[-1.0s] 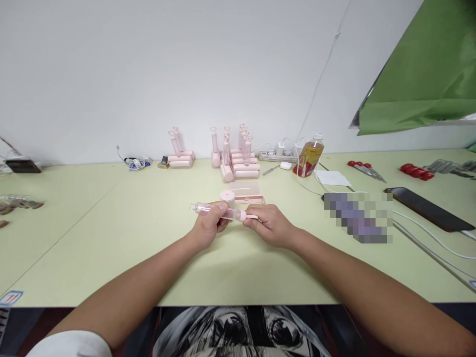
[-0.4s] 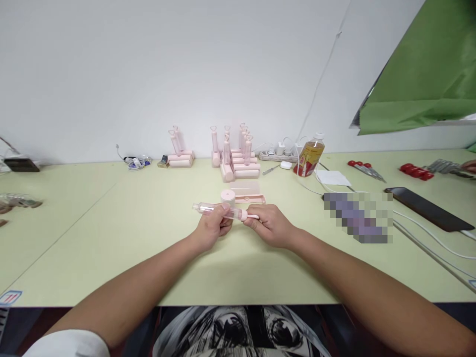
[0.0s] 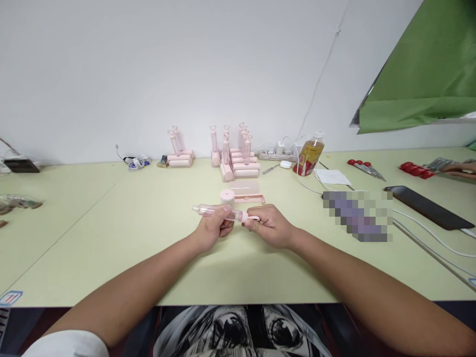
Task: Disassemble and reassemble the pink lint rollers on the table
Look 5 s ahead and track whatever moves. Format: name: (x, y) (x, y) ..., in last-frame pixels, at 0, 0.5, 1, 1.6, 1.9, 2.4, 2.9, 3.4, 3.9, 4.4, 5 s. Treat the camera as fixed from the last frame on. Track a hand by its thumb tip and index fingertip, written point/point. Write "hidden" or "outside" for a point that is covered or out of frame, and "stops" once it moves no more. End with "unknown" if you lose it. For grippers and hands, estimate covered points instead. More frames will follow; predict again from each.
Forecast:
clear lint roller handle with pink loop: (224, 213) (224, 214) (223, 216) (220, 218) (221, 228) (221, 226) (225, 221) (275, 169) (274, 188) (272, 192) (266, 186)
left hand: (230, 206)/(221, 224) (230, 208)/(223, 226) (231, 210)/(222, 228) (232, 214)/(223, 230) (235, 226)/(224, 235) (233, 229)/(223, 233) (241, 225)/(229, 229) (229, 205)/(228, 191) (230, 207)/(231, 191) (229, 207)/(231, 191) (231, 215)/(225, 186)
right hand: (244, 222)/(257, 231) (244, 222)/(249, 234) (245, 222)/(248, 237) (242, 219)/(248, 239) (245, 222)/(258, 246) (240, 235)/(240, 228) (240, 226)/(238, 227) (277, 174)/(275, 176) (274, 189)/(278, 193) (271, 194)/(276, 196) (258, 207)/(256, 197)

